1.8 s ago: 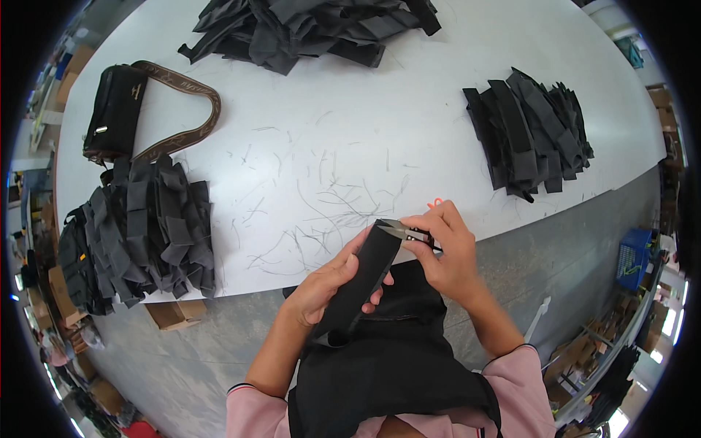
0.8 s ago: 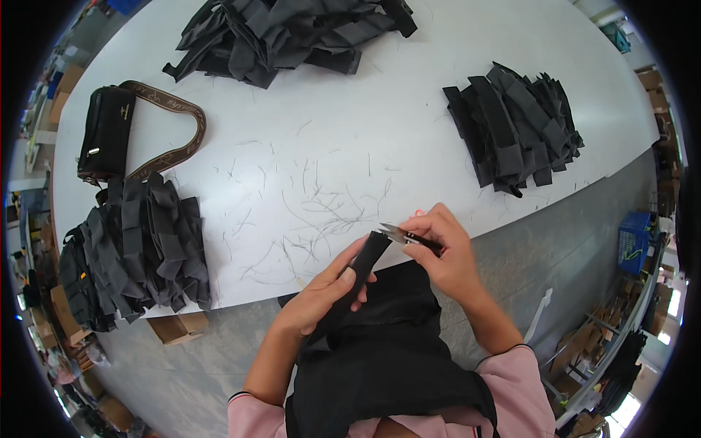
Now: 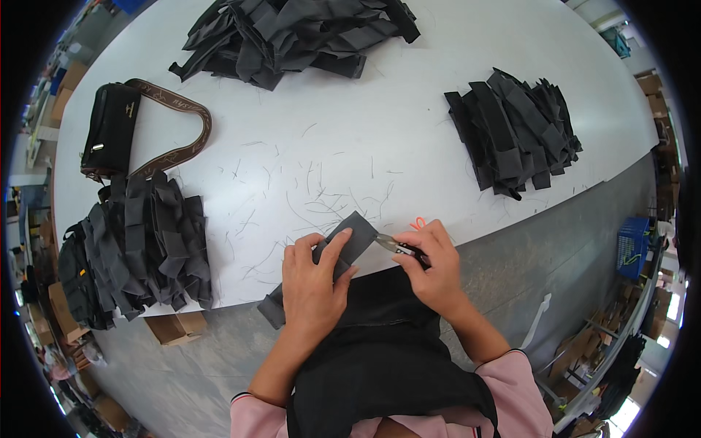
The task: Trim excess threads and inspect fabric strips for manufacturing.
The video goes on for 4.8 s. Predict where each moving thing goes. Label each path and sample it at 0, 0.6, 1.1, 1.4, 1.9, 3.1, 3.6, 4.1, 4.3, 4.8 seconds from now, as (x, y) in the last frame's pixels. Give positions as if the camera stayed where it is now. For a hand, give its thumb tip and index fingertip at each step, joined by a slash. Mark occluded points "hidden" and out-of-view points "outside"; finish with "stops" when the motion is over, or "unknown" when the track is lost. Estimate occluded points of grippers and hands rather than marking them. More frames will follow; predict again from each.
dark gray fabric strip: (323, 265) (347, 253) (341, 257) (343, 258) (347, 259) (337, 259) (323, 255) (320, 262) (326, 263) (331, 262)
thread snips with orange cord: (402, 247) (367, 211) (380, 250) (380, 249) (369, 257) (366, 271) (345, 256) (366, 249) stops
left hand: (349, 267)/(347, 231) (354, 269)/(351, 242) (345, 255)/(346, 243) (347, 258)/(349, 247) (350, 265)/(351, 246) (338, 263)/(334, 253) (327, 260)/(323, 248) (322, 266)/(322, 246) (327, 269)/(326, 247) (330, 271)/(327, 245)
right hand: (400, 251)/(401, 238) (352, 216)/(348, 215) (379, 256)/(381, 238) (380, 257)/(379, 241) (369, 261)/(363, 242) (354, 273)/(347, 263) (331, 259)/(342, 253) (363, 251)/(365, 235) stops

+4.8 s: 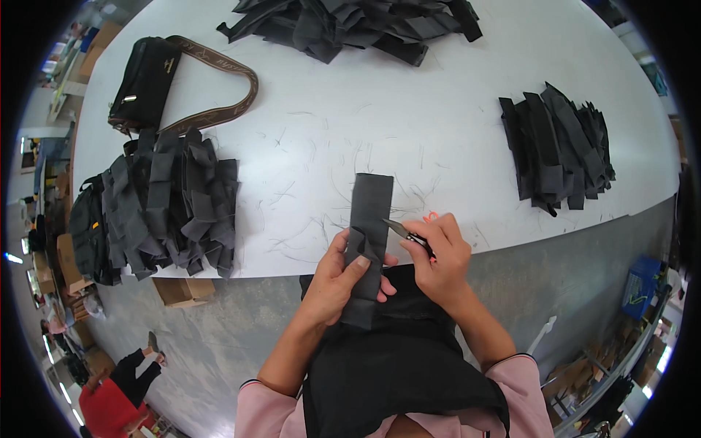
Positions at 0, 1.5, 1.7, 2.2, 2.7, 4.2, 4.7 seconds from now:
dark gray fabric strip: (368, 247) (375, 244) (365, 234) (359, 226) (352, 226) (368, 264) (371, 257)
thread snips with orange cord: (411, 237) (416, 221) (422, 248) (404, 255) (386, 259) (382, 270) (395, 265)
left hand: (368, 256)/(365, 229) (375, 251)/(375, 236) (367, 239)/(372, 230) (358, 236)/(362, 213) (353, 240)/(351, 212) (372, 274)/(376, 257) (372, 265)/(373, 247)
right hand: (406, 240)/(410, 225) (403, 225)/(406, 207) (409, 244)/(414, 225) (394, 257)/(399, 239) (390, 263)/(388, 244) (387, 274)/(380, 258) (393, 270)/(385, 252)

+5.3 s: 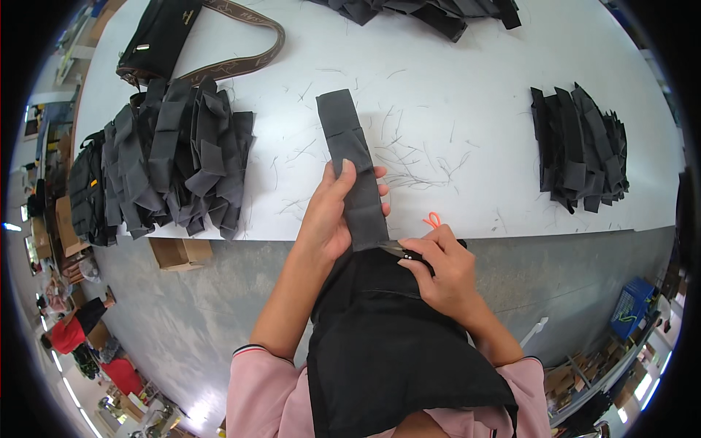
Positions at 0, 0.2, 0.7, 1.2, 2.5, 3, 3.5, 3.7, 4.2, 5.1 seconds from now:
dark gray fabric strip: (357, 170) (361, 172) (365, 171) (364, 173) (356, 183) (366, 186) (375, 190) (371, 189) (376, 193) (368, 191)
thread snips with orange cord: (406, 254) (404, 254) (397, 257) (389, 255) (426, 236) (410, 249) (414, 249) (415, 253) (410, 256) (410, 265)
left hand: (349, 158)/(359, 160) (350, 157)/(362, 160) (352, 156)/(367, 160) (353, 155)/(367, 160) (349, 163)/(362, 161) (353, 167)/(375, 171) (360, 176)/(383, 170) (357, 176)/(379, 169) (362, 180)/(383, 184) (361, 184)/(373, 178)
right hand: (406, 260)/(409, 243) (405, 259)/(406, 243) (399, 261)/(401, 246) (392, 262)/(390, 246) (417, 245)/(427, 224) (404, 258)/(409, 237) (403, 254)/(410, 236) (410, 253)/(417, 238) (405, 262)/(409, 246) (408, 269)/(409, 251)

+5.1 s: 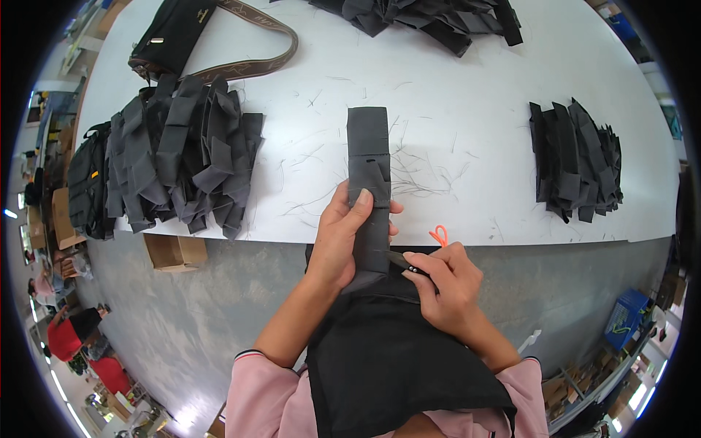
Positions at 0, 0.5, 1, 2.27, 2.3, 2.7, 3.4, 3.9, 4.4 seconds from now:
dark gray fabric strip: (373, 195) (371, 197) (379, 218) (389, 189) (391, 192) (353, 237) (363, 229) (367, 231) (370, 226)
thread snips with orange cord: (412, 267) (395, 262) (407, 229) (420, 145) (416, 146) (402, 207) (415, 234) (405, 238) (413, 207)
left hand: (368, 187)/(377, 184) (362, 188)/(377, 187) (368, 202)/(388, 212) (395, 226)/(386, 213) (402, 234)/(387, 216) (371, 244)/(356, 208) (380, 248)/(372, 212) (390, 258)/(379, 218) (374, 216)/(374, 207)
right hand: (409, 271)/(412, 253) (401, 269)/(397, 254) (407, 223)/(393, 196) (409, 139)/(401, 144) (403, 144)/(396, 149) (377, 203)/(368, 193) (408, 238)/(411, 221) (401, 242)/(405, 223) (403, 225)/(412, 203)

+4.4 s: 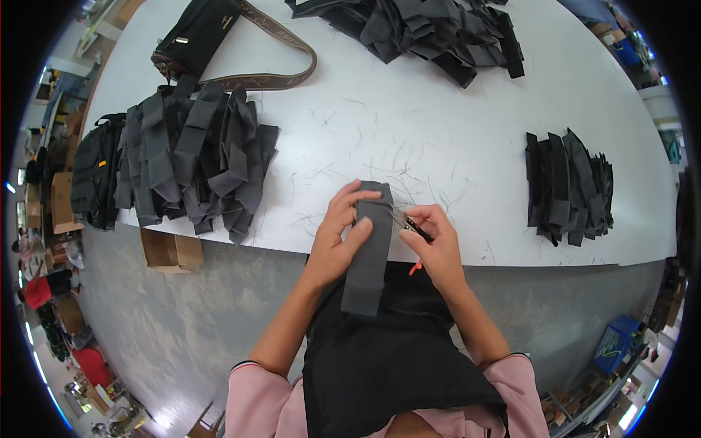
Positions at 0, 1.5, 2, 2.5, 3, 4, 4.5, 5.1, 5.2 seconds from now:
dark gray fabric strip: (372, 241) (379, 186) (367, 203) (384, 213) (364, 198) (383, 224) (381, 227) (384, 238) (384, 239)
thread snips with orange cord: (412, 226) (417, 253) (398, 250) (375, 169) (446, 236) (418, 243) (417, 242) (411, 248) (410, 249)
left hand: (377, 232)/(377, 224) (390, 236)/(374, 197) (381, 254)/(387, 224) (391, 269)/(396, 250) (374, 227)/(371, 223) (380, 230)/(380, 230) (382, 236)/(382, 234) (384, 248)/(383, 244) (384, 249)/(383, 245)
right hand: (402, 242)/(412, 222) (408, 232)/(409, 222) (393, 248)/(392, 238) (372, 181)/(381, 178) (425, 227)/(415, 217) (419, 249)/(422, 230) (418, 248)/(422, 227) (413, 257)/(411, 231) (413, 257)/(411, 232)

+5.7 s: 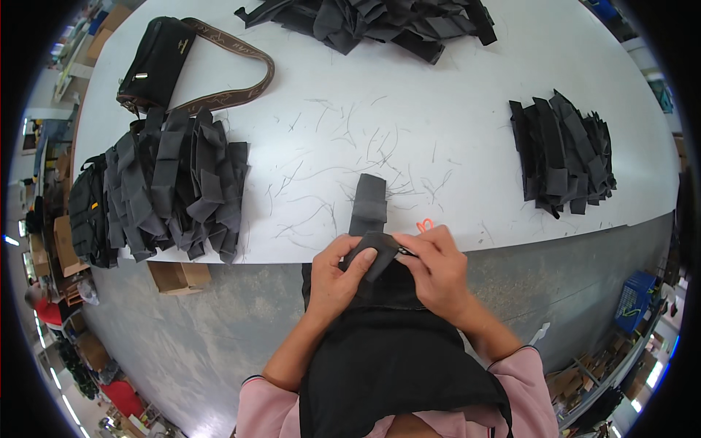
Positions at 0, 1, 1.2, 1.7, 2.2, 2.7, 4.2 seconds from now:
thread snips with orange cord: (405, 252) (415, 255) (408, 258) (413, 259) (393, 271) (403, 269) (405, 268)
left hand: (372, 251)/(372, 246) (351, 220)/(360, 227) (351, 219)/(360, 228) (352, 220)/(360, 232) (360, 229)/(356, 251) (363, 229)/(366, 246) (363, 224)/(355, 248)
right hand: (404, 260)/(401, 237) (404, 256)/(412, 239) (401, 264)/(407, 247) (402, 267)/(408, 249) (392, 273)/(397, 261) (400, 277)/(408, 261) (397, 273)/(409, 257)

